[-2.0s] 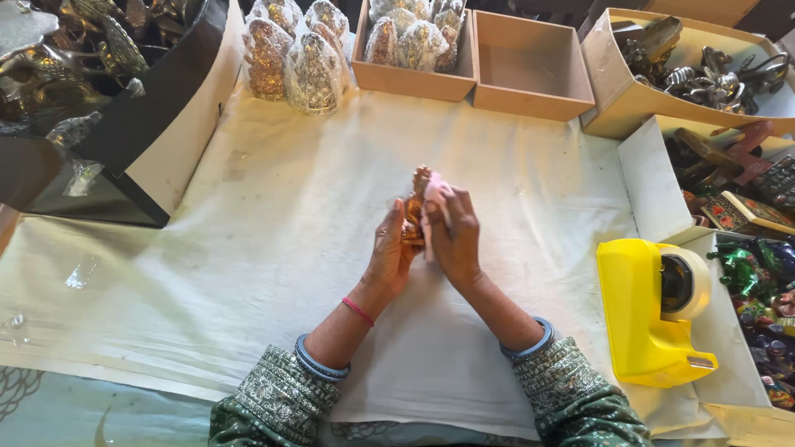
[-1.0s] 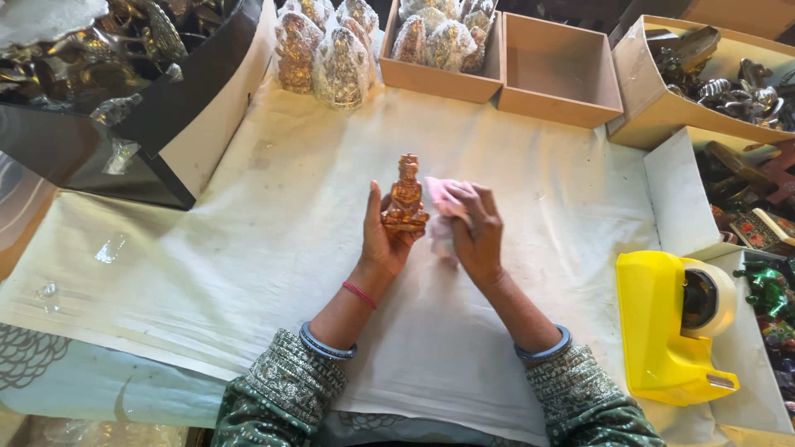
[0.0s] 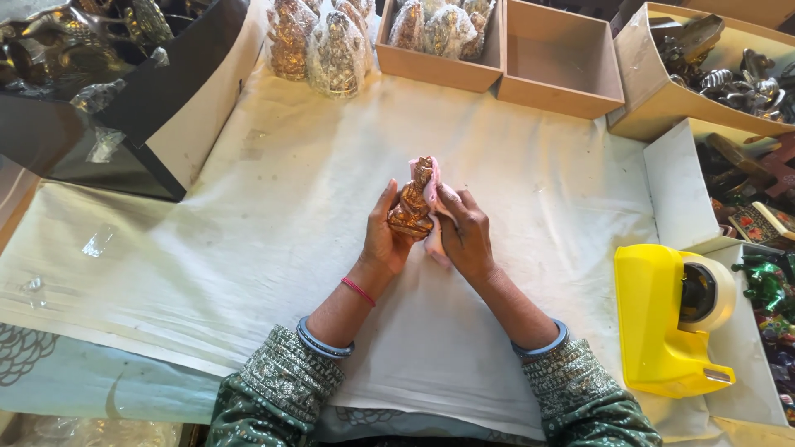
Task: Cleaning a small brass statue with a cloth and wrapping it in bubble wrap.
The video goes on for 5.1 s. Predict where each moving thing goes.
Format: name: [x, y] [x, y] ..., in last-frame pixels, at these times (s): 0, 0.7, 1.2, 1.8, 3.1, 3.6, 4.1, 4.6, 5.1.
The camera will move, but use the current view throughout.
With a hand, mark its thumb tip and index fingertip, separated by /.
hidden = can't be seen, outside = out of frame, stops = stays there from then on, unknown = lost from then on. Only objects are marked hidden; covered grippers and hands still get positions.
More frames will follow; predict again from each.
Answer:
small brass statue: [414, 204] [414, 198] [418, 208] [433, 182] [440, 211] [420, 204] [406, 194] [399, 198] [413, 193]
pink cloth: [436, 205] [410, 218] [432, 240] [449, 217] [445, 239] [423, 243] [436, 210] [417, 203] [425, 230]
left hand: [391, 181]/[417, 187] [386, 183]/[410, 188] [375, 178]/[422, 194] [411, 188]/[430, 183] [415, 198]/[427, 184] [390, 187]/[406, 186] [383, 182]/[399, 189] [380, 183]/[406, 189] [406, 195]/[430, 198]
right hand: [443, 210]/[438, 183] [422, 236]/[411, 216] [418, 227]/[412, 198] [425, 214]/[449, 198] [479, 181]/[435, 175] [417, 213]/[418, 202] [453, 199]/[448, 192] [394, 243]/[417, 194] [411, 227]/[427, 222]

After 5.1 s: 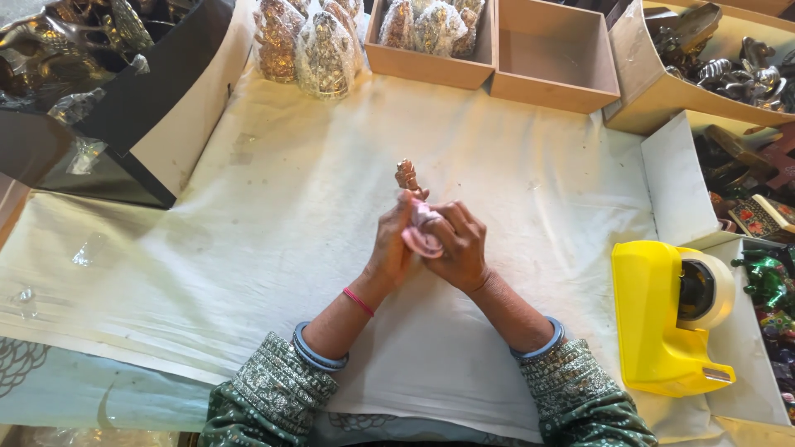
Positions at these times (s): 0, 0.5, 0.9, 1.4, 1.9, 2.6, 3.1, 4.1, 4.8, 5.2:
small brass statue: [410, 194] [413, 217] [384, 185] [411, 209] [386, 185] [408, 203] [404, 202] [425, 201] [426, 223] [450, 205]
pink cloth: [422, 231] [421, 187] [389, 223] [439, 212] [373, 233] [458, 200] [448, 202] [406, 227] [456, 207] [480, 191]
left hand: [403, 196]/[428, 198] [394, 184]/[428, 186] [362, 184]/[393, 187] [375, 183]/[416, 183] [360, 179]/[391, 173] [374, 183]/[421, 186] [384, 181]/[416, 182] [384, 185]/[430, 187] [405, 183]/[426, 195] [444, 210]/[442, 201]
right hand: [408, 228]/[424, 223] [427, 211]/[435, 167] [401, 239]/[395, 216] [439, 199]/[433, 183] [389, 257]/[379, 221] [486, 179]/[467, 168] [449, 217]/[446, 202] [422, 250]/[405, 238] [427, 225]/[430, 194] [458, 193]/[458, 183]

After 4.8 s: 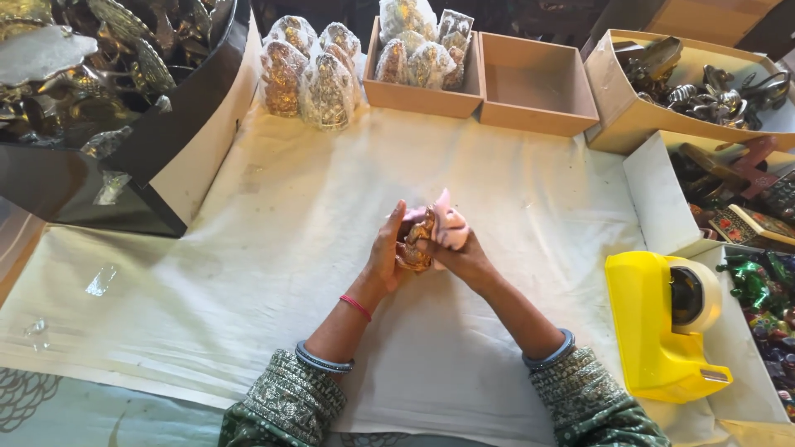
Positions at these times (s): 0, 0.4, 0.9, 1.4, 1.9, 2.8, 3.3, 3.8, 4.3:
small brass statue: [420, 241] [441, 222] [407, 202] [420, 239] [404, 238] [418, 238] [425, 248] [422, 243] [403, 235]
pink cloth: [447, 223] [470, 208] [407, 235] [431, 213] [437, 241] [430, 226] [446, 199] [444, 209] [425, 226]
left hand: [397, 204]/[418, 214] [436, 227]/[434, 219] [387, 208]/[399, 209] [403, 211]/[429, 218] [388, 206]/[422, 228] [411, 218]/[427, 230] [415, 219]/[434, 245] [413, 217]/[438, 234] [393, 210]/[416, 219]
right hand: [421, 242]/[422, 213] [448, 211]/[448, 201] [423, 251]/[415, 225] [435, 242]/[439, 211] [442, 239]/[436, 244] [435, 243]/[428, 230] [438, 234]/[436, 210] [455, 226]/[450, 205] [425, 257]/[413, 237]

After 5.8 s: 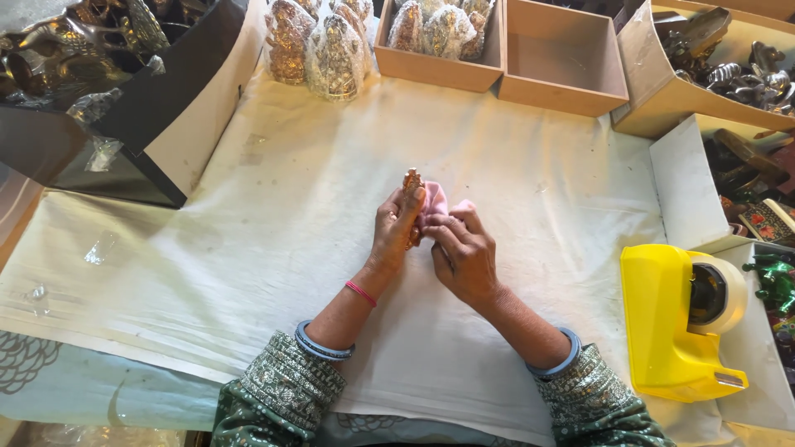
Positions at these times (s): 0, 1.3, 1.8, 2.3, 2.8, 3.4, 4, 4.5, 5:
small brass statue: [414, 209] [404, 211] [415, 216] [411, 212] [408, 213] [412, 215] [418, 212] [424, 232] [421, 229]
pink cloth: [437, 204] [438, 205] [449, 213] [437, 210] [440, 212] [443, 207] [427, 213] [457, 202] [442, 206]
left hand: [417, 190]/[423, 199] [401, 182]/[424, 197] [410, 189]/[429, 185] [417, 189]/[424, 184] [403, 183]/[412, 186] [391, 180]/[419, 175] [397, 188]/[430, 177] stops
right hand: [441, 238]/[429, 228] [442, 234]/[428, 221] [465, 211]/[457, 197] [445, 234]/[437, 233] [441, 231]/[438, 218] [445, 224]/[446, 212] [423, 244]/[411, 228] [460, 212]/[454, 203] [438, 232]/[434, 209]

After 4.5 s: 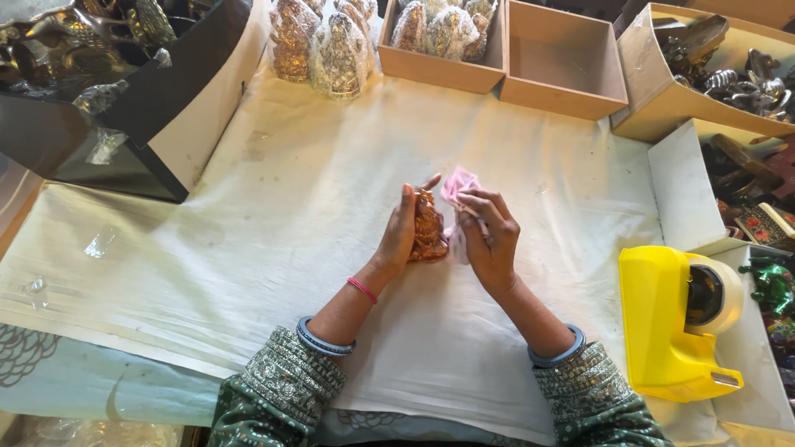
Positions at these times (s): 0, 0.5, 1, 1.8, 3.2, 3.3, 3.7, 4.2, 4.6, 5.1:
small brass statue: [426, 228] [424, 226] [429, 229] [429, 207] [416, 205] [411, 201] [428, 209] [431, 221] stops
pink cloth: [460, 199] [445, 203] [450, 227] [452, 206] [440, 203] [441, 203] [455, 203] [462, 192] [456, 201] [457, 203]
left hand: [407, 187]/[439, 180] [405, 187]/[434, 180] [409, 190]/[438, 185] [444, 201]/[437, 195] [415, 186]/[419, 191] [407, 183]/[414, 188] [422, 194]/[428, 178] [429, 200]/[444, 184] [425, 194]/[442, 182] [426, 194]/[440, 179]
right hand: [463, 209]/[457, 200] [441, 229]/[437, 206] [459, 215]/[455, 206] [439, 218]/[454, 200] [453, 228]/[439, 208] [451, 233]/[436, 213] [459, 217]/[456, 203] [458, 208]/[462, 194] [447, 230]/[438, 221] [445, 217]/[449, 203]

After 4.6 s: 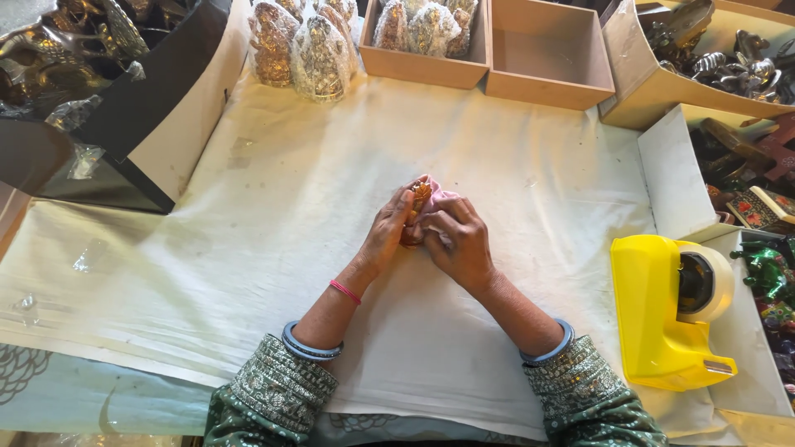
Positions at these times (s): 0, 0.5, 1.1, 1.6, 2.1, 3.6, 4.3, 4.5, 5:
small brass statue: [416, 214] [415, 216] [419, 215] [407, 202] [408, 210] [404, 203] [385, 194] [392, 200] [405, 212]
pink cloth: [440, 200] [441, 202] [441, 207] [422, 224] [431, 208] [429, 193] [418, 205] [422, 223] [433, 245]
left hand: [410, 194]/[427, 181] [410, 194]/[425, 178] [417, 198]/[427, 185] [401, 187]/[413, 188] [400, 187]/[413, 186] [407, 192]/[403, 182] [389, 184]/[388, 175] [381, 182]/[382, 176] [389, 187]/[399, 180]
right hand: [432, 230]/[423, 221] [430, 216]/[433, 203] [445, 216]/[438, 214] [415, 257]/[404, 251] [438, 225]/[432, 223] [420, 230]/[413, 198] [415, 241]/[396, 220] [411, 256]/[404, 256] [438, 211]/[428, 199]

